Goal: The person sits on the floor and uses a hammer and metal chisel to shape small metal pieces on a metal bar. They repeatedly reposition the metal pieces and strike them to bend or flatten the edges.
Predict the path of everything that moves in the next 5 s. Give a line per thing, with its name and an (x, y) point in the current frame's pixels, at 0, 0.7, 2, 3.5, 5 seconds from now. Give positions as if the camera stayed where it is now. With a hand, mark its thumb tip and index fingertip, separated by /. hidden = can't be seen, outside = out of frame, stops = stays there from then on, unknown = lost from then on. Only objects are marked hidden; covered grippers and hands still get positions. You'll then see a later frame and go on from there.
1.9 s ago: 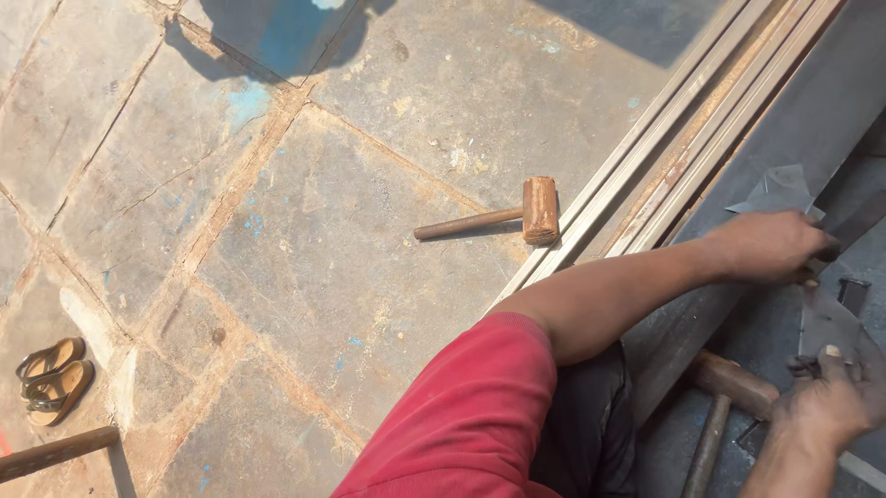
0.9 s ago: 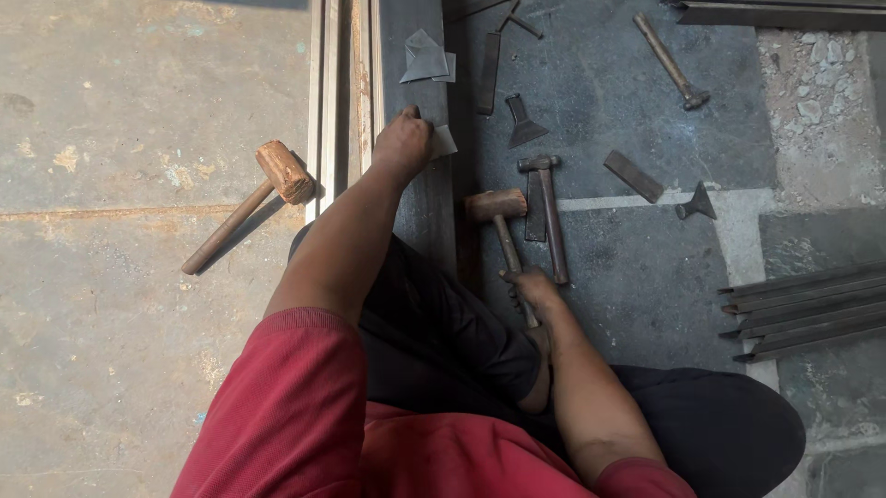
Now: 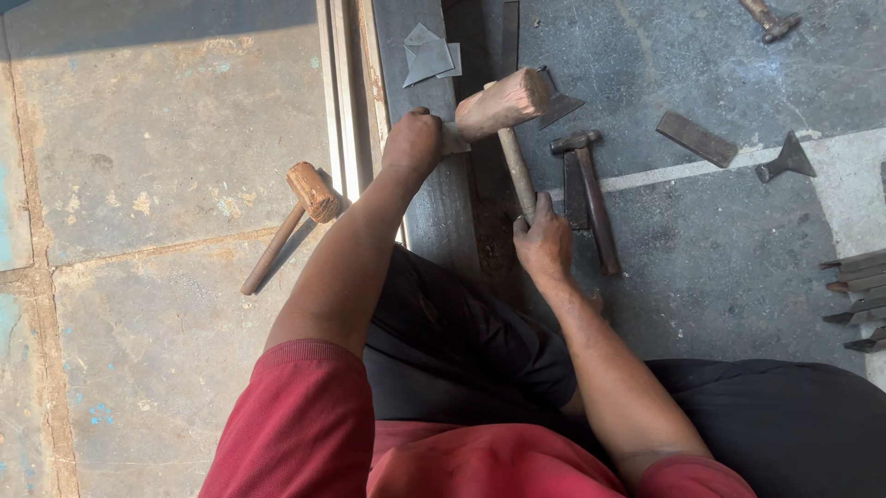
large wooden mallet: (508, 136) (517, 148) (758, 119) (542, 212) (700, 88)
small sheet metal piece: (453, 138) (458, 145) (465, 141) (447, 103) (451, 153)
left hand: (428, 140)/(432, 134) (441, 148)/(441, 138) (445, 147)/(447, 138) (437, 127)/(438, 115) (449, 161)/(389, 122)
right hand: (521, 214)/(541, 194) (541, 227)/(560, 209) (646, 145)/(659, 156) (532, 261)/(539, 264) (575, 214)/(577, 216)

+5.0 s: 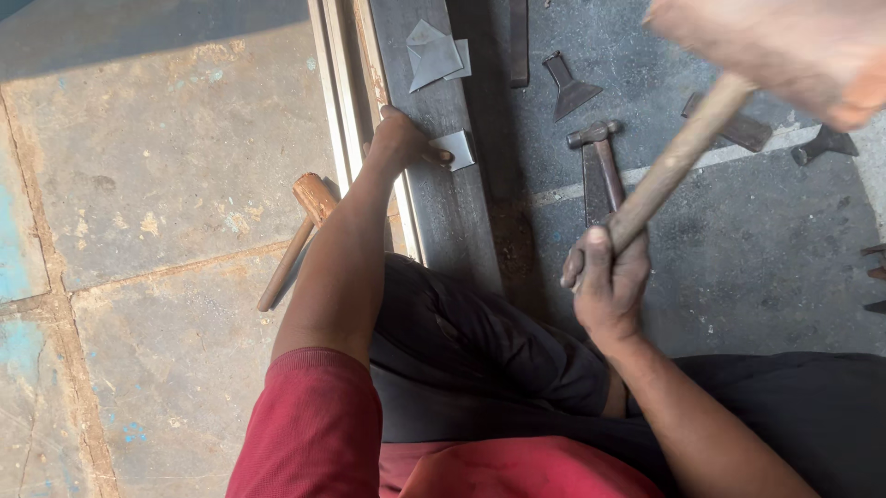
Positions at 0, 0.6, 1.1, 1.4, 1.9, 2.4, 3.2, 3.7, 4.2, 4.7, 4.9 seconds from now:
large wooden mallet: (727, 97) (727, 137) (539, 127) (479, 152) (459, 144) (461, 121) (596, 104) (517, 78) (531, 106) (488, 81) (525, 72)
left hand: (450, 161)/(385, 121) (432, 140)/(415, 138) (435, 137)/(417, 138) (436, 134)/(417, 139) (424, 126)/(409, 132) (426, 132)/(417, 137) (427, 137)/(418, 143) stops
right hand: (585, 232)/(587, 231) (582, 247)/(594, 240) (557, 258)/(589, 212) (550, 238)/(547, 187) (546, 224)/(538, 170) (538, 214)/(534, 157) (588, 218)/(645, 149) (557, 224)/(591, 153) (554, 223)/(577, 164) (540, 200)/(557, 138) (540, 210)/(559, 149)

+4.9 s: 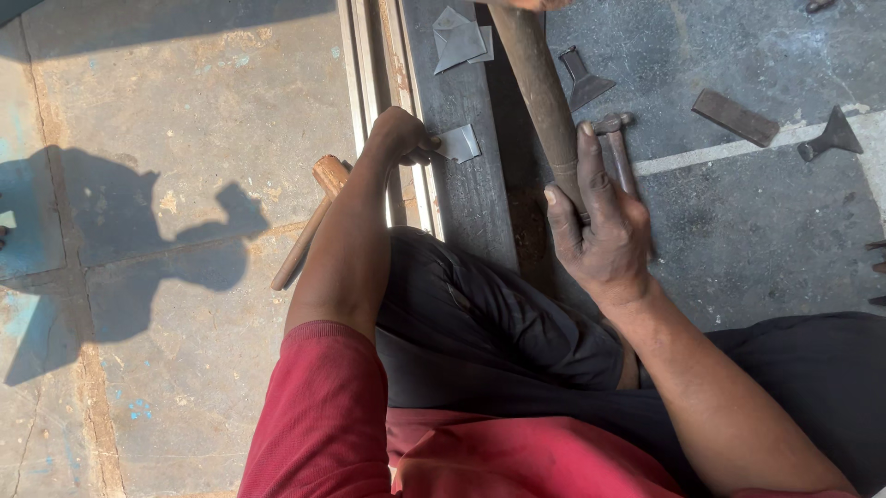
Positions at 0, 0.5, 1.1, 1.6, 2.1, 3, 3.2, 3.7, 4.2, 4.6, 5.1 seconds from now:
large wooden mallet: (533, 69) (587, 58) (505, 155) (578, 148) (585, 90) (521, 124) (525, 114) (625, 85) (545, 107) (471, 133) (515, 109)
left hand: (436, 141)/(429, 148) (433, 133)/(425, 140) (437, 139)/(425, 147) (431, 144)/(437, 128) (444, 158)/(438, 127) (446, 148)/(438, 137) (445, 152)/(439, 143) (453, 154)/(408, 116) (455, 162)/(404, 134) (452, 168)/(414, 159) (455, 155)/(425, 159)
right hand: (543, 199)/(563, 140) (553, 210)/(581, 145) (551, 239)/(565, 187) (564, 224)/(570, 199) (574, 200)/(615, 146) (544, 232)/(563, 184) (543, 235)/(565, 189) (577, 212)/(602, 195) (552, 234)/(571, 218) (533, 225)/(545, 207) (539, 225)/(555, 215)

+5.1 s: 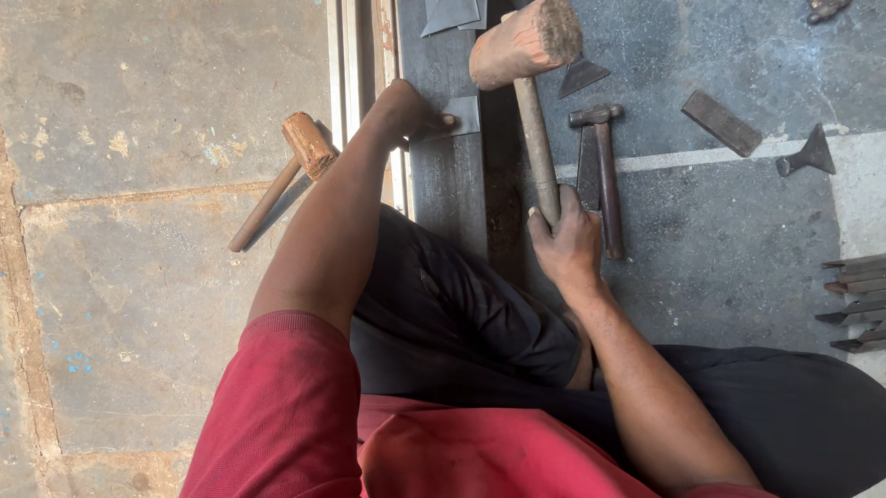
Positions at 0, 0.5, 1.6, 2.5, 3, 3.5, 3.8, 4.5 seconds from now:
large wooden mallet: (526, 86) (637, 84) (625, 103) (557, 136) (531, 188) stops
ball-peen hammer: (606, 169) (606, 169) (606, 169) (606, 169) (606, 169) (606, 154) (609, 153) (554, 57)
small sheet metal piece: (462, 115) (459, 130) (466, 134) (468, 138) (477, 137) (488, 143) (442, 126) (442, 133)
left hand: (451, 128)/(419, 129) (448, 147)/(403, 128) (456, 142)/(416, 140) (460, 147)/(425, 149) (467, 141)/(474, 94) (476, 140)/(490, 104) (444, 129)/(452, 108) (439, 143)/(413, 151)
right hand: (532, 212)/(550, 203) (566, 170)/(582, 172) (561, 186)/(571, 181) (539, 208)/(545, 209) (523, 229)/(545, 227) (589, 223)/(611, 218) (599, 206)/(609, 202) (571, 143)/(609, 95)

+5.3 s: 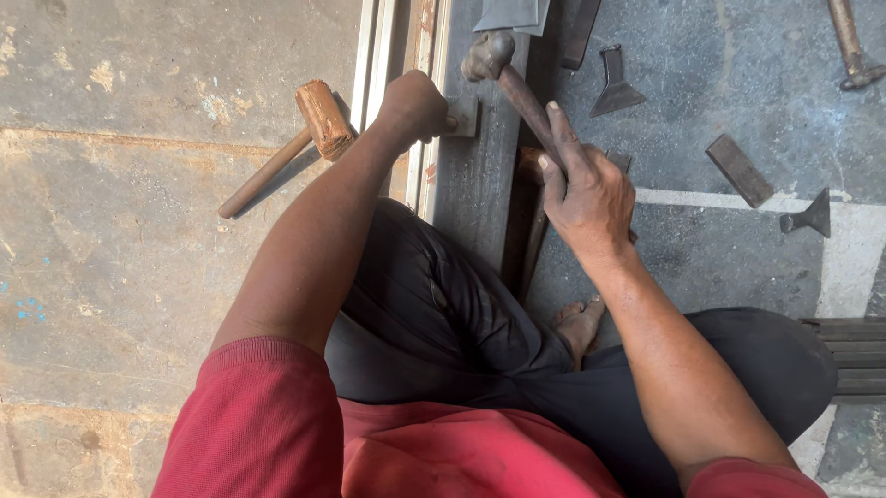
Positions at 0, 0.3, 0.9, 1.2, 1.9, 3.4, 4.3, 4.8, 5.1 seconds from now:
ball-peen hammer: (521, 97) (530, 117) (605, 125) (625, 131) (575, 174) (538, 202) (608, 187) (564, 188) (601, 167)
small sheet metal piece: (461, 118) (459, 123) (514, 115) (496, 122) (481, 130) (481, 127) (478, 148) (466, 154) (473, 151)
left hand: (451, 129)/(423, 137) (451, 131)/(420, 135) (488, 106)/(494, 101) (473, 116)/(476, 115) (479, 123)/(454, 124) (482, 121)/(457, 66) (470, 146)/(455, 138) stops
right hand: (543, 168)/(557, 114) (546, 177)/(559, 124) (583, 190)/(620, 148) (591, 198)/(612, 173) (544, 226)/(557, 221) (529, 237)/(545, 220) (563, 234)/(579, 225) (546, 236)/(561, 218) (571, 213)/(586, 198)

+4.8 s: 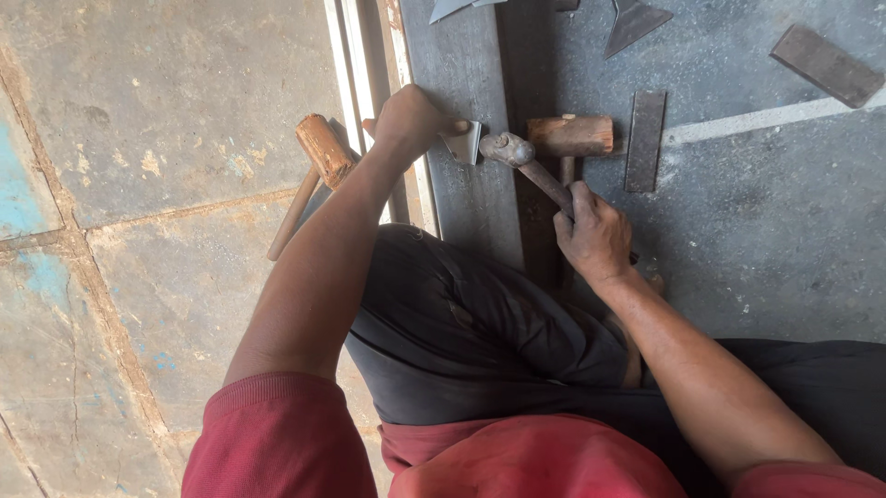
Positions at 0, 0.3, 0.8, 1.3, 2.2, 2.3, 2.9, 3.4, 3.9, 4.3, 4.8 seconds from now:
ball-peen hammer: (536, 173) (544, 157) (556, 154) (543, 174) (690, 153) (697, 161) (710, 174) stops
small sheet metal piece: (464, 141) (471, 136) (484, 132) (478, 132) (461, 84) (458, 77) (478, 84) (465, 74) (490, 154) (485, 141) (506, 105)
flat dark steel bar: (644, 141) (644, 141) (644, 141) (644, 141) (644, 141) (644, 141) (646, 129) (490, 190) (477, 209) stops
left hand: (465, 129)/(449, 127) (466, 126)/(446, 125) (471, 125)/(450, 126) (465, 122)/(444, 119) (500, 123)/(476, 97) (480, 113)/(474, 99) (469, 82)/(469, 75) (462, 77)/(466, 62) (465, 142)/(470, 142) (440, 160)/(414, 141) (489, 134)/(478, 95)
right hand: (564, 209)/(576, 187) (578, 184)/(590, 165) (589, 185)/(602, 170) (571, 205)/(586, 184) (646, 176)/(655, 178) (661, 176)/(680, 171) (617, 159)/(638, 153) (521, 210)/(519, 162) (541, 134)/(546, 130) (462, 181)/(467, 148) (520, 102)/(516, 111)

